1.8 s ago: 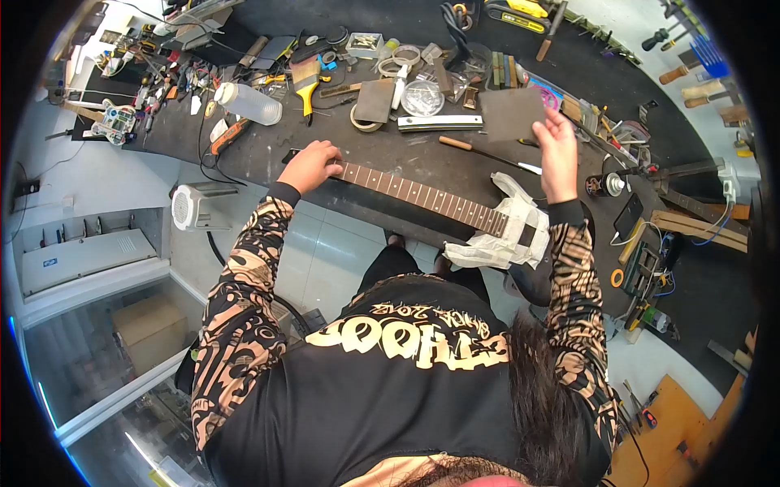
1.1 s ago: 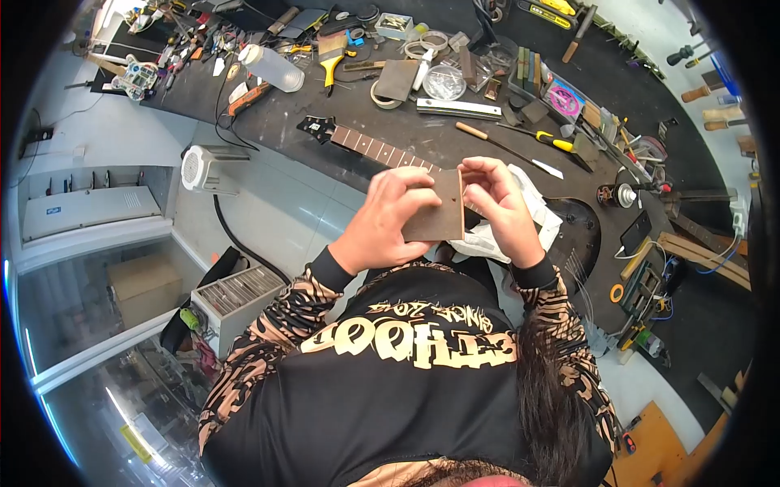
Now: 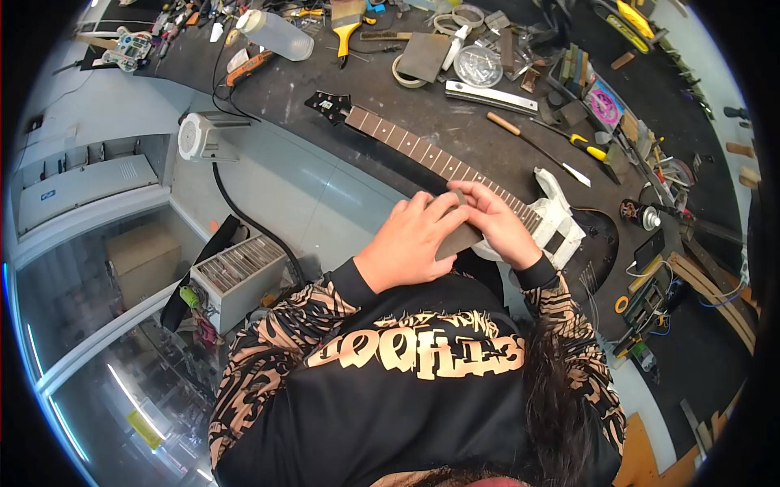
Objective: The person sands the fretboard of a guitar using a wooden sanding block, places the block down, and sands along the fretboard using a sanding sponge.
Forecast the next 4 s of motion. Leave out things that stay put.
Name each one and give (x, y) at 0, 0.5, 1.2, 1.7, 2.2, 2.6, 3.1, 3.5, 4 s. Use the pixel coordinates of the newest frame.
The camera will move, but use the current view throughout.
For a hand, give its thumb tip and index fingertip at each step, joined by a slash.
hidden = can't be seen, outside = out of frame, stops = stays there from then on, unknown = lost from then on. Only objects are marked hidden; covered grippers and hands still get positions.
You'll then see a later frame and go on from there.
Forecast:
wooden sanding block: (456, 231) (435, 159) (420, 148) (415, 146) (368, 121) (404, 141) (381, 128) (365, 120) (360, 120)
left hand: (449, 260)/(464, 216) (437, 176)/(436, 144) (424, 167)/(422, 134) (422, 171)/(423, 140) (375, 139)/(369, 109) (413, 167)/(413, 130) (391, 154)/(388, 120) (375, 143)/(368, 109) (374, 141)/(366, 109)
right hand: (458, 207)/(446, 187) (460, 178)/(460, 152) (459, 191)/(463, 159) stops

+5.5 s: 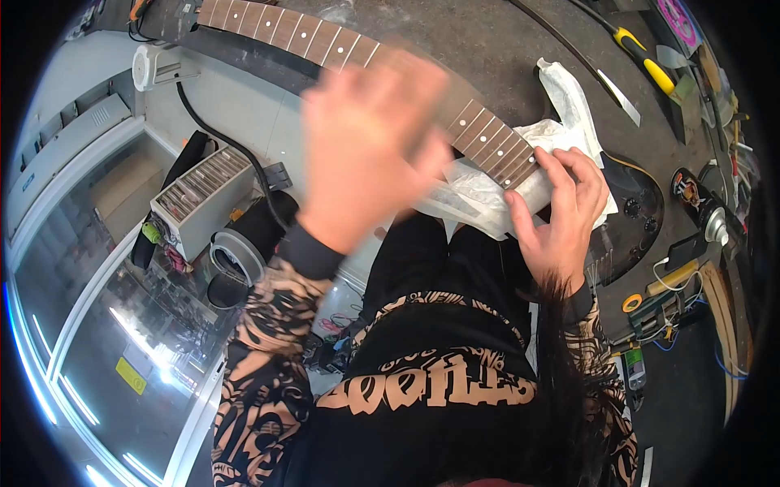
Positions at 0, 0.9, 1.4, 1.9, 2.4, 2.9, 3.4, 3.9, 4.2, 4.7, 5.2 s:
wooden sanding block: (412, 95) (484, 133) (392, 86) (487, 137) (483, 131) (496, 136) (493, 134) (475, 123) (489, 129) (471, 121) (501, 143)
left hand: (425, 133)/(438, 73) (475, 171)/(493, 116) (396, 104)/(404, 49) (497, 184)/(518, 142) (484, 176)/(511, 135) (489, 176)/(515, 133) (492, 183)/(517, 141) (474, 164)/(491, 119) (493, 178)/(511, 136) (468, 163)/(486, 116) (496, 190)/(528, 143)
right hand: (512, 198)/(538, 152) (519, 199)/(556, 150) (523, 200)/(565, 149) (547, 197)/(571, 151) stops

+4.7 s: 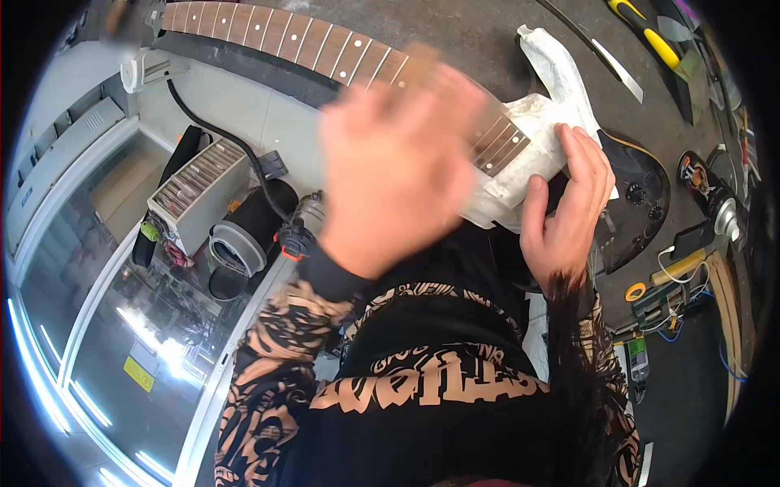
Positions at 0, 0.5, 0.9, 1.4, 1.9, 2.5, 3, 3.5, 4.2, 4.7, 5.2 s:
wooden sanding block: (441, 100) (477, 122) (357, 49) (418, 90) (261, 20) (201, 16) (174, 14) (160, 13) (309, 39) (399, 79) (439, 93)
left hand: (441, 147)/(458, 93) (474, 176)/(508, 121) (363, 93)/(373, 35) (423, 140)/(452, 90) (268, 55)/(279, 7) (204, 42)/(208, 8) (181, 30)/(178, 8) (162, 28)/(163, 5) (319, 81)/(320, 24) (414, 124)/(420, 65) (443, 141)/(462, 85)
right hand: (543, 181)/(560, 124) (544, 181)/(559, 121) (542, 180)/(558, 120) (526, 178)/(543, 118) (452, 155)/(480, 82) (434, 139)/(477, 71) (446, 139)/(468, 64) (442, 141)/(467, 67) (484, 174)/(519, 113) (506, 186)/(538, 132) (511, 189)/(549, 133)

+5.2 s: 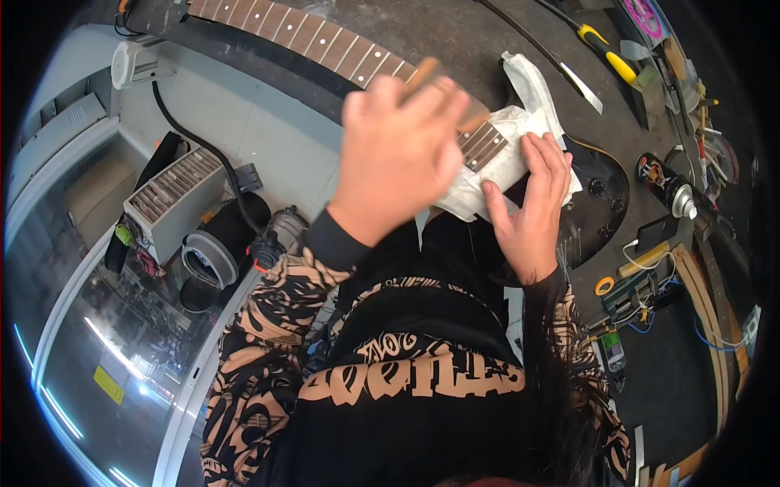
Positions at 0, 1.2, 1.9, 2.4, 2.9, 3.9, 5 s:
wooden sanding block: (441, 100) (330, 38) (241, 35) (217, 27) (215, 25) (365, 90) (411, 102)
left hand: (441, 138)/(460, 95) (333, 73)/(344, 40) (252, 64)/(253, 30) (219, 52)/(219, 24) (219, 52)/(219, 21) (361, 130)/(380, 94) (427, 149)/(449, 112)
right hand: (491, 185)/(523, 135) (494, 180)/(522, 130) (471, 173)/(482, 115) (450, 165)/(488, 112) (445, 159)/(492, 111) (466, 168)/(498, 115) (515, 194)/(524, 145)

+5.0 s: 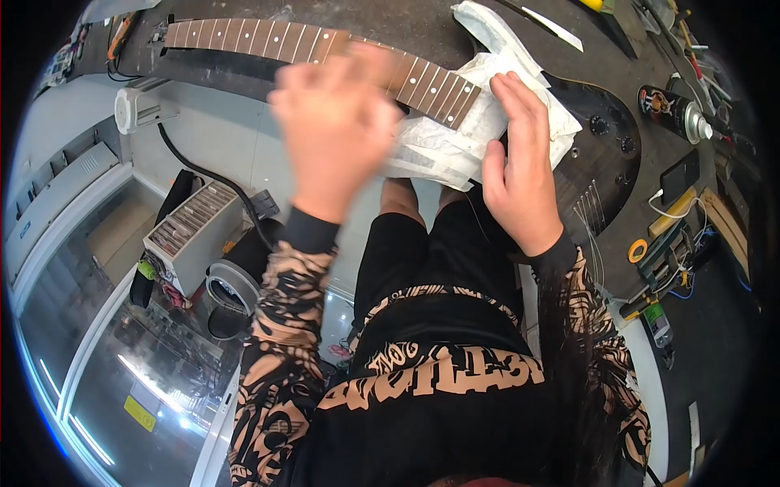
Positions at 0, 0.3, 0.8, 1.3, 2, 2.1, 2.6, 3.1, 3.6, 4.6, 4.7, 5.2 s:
wooden sanding block: (363, 68) (421, 72) (413, 69) (321, 40) (187, 24) (193, 26) (174, 31) (119, 49) (117, 65) outside hidden hidden
left hand: (393, 113)/(404, 69) (422, 109)/(438, 67) (429, 112)/(448, 71) (332, 64)/(332, 31) (193, 40)/(197, 18) (192, 46)/(195, 22) (176, 52)/(177, 24) (116, 62)/(127, 36) (87, 68)/(143, 14) (201, 150)/(226, 116) (195, 181)/(216, 146) (173, 209)/(188, 182)
right hand: (505, 144)/(493, 81) (507, 142)/(500, 78) (508, 144)/(502, 78) (506, 143)/(498, 74) (338, 67)/(305, 13) (312, 61)/(282, 11) (272, 58)/(248, 14) (257, 52)/(246, 14) (397, 95)/(398, 47) unknown

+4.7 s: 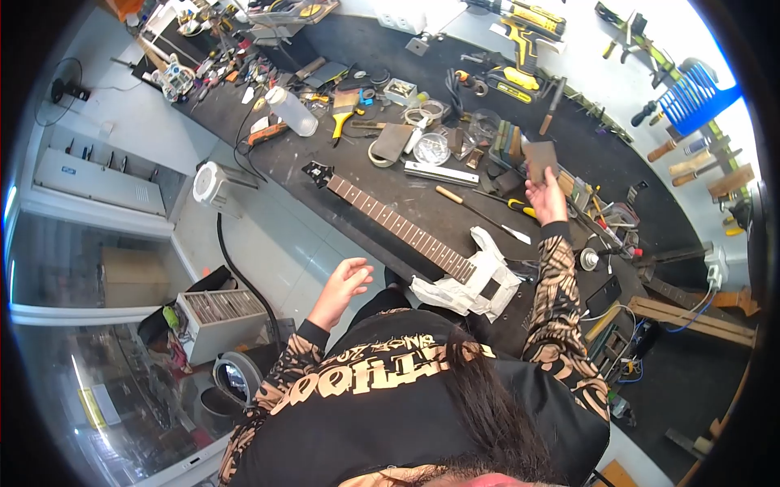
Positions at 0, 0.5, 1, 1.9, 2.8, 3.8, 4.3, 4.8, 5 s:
gray sanding sponge: hidden hidden (468, 136) (438, 291) (470, 262) (468, 259) (474, 265) (449, 245) (480, 271)
left hand: (364, 269)/(365, 261) (337, 276)/(339, 270) (341, 270)/(343, 258) (436, 303)/(454, 286) (463, 277)/(479, 263) (461, 277)/(478, 262) (465, 282)/(483, 268) (447, 263)/(463, 248) (474, 289)/(491, 275)
right hand: (545, 167)/(533, 169) (469, 165)/(468, 149) (456, 146)/(459, 137) (442, 309)/(443, 302) (482, 298)/(487, 282) (489, 298)/(501, 274) (490, 297)/(503, 272) stops

